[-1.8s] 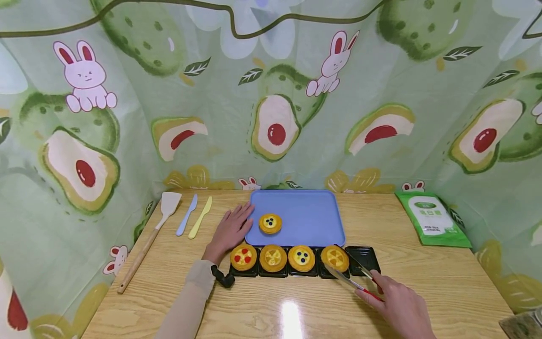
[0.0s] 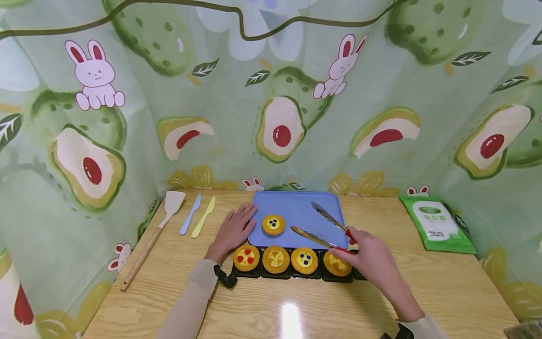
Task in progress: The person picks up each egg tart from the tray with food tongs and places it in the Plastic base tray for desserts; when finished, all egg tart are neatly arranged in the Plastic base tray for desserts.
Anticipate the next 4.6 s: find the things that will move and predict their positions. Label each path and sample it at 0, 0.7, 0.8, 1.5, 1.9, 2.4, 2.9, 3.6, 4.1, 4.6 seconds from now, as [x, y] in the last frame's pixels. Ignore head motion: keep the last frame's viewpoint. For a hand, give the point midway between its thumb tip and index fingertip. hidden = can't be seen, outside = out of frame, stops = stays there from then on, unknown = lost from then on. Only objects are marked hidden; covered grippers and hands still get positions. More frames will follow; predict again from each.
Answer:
metal food tongs with red handles: [329, 234] [294, 230] [294, 230] [292, 235] [293, 235] [295, 231] [299, 228] [311, 230] [335, 240] [361, 250]
egg tart with three blueberries: [273, 225] [273, 225] [273, 225] [273, 225] [273, 225] [275, 221] [279, 216] [290, 216] [312, 222] [337, 230]
right hand: [337, 246] [306, 242] [304, 240] [301, 243] [301, 243] [304, 241] [308, 237] [321, 241] [345, 252] [369, 265]

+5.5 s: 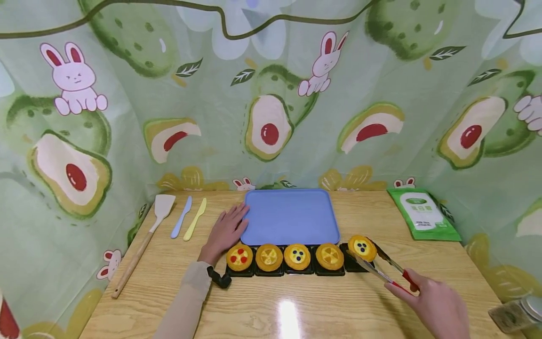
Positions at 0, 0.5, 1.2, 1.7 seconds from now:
metal food tongs with red handles: [386, 269] [384, 274] [385, 266] [386, 245]
right hand: [393, 284] [389, 287] [391, 277] [388, 259]

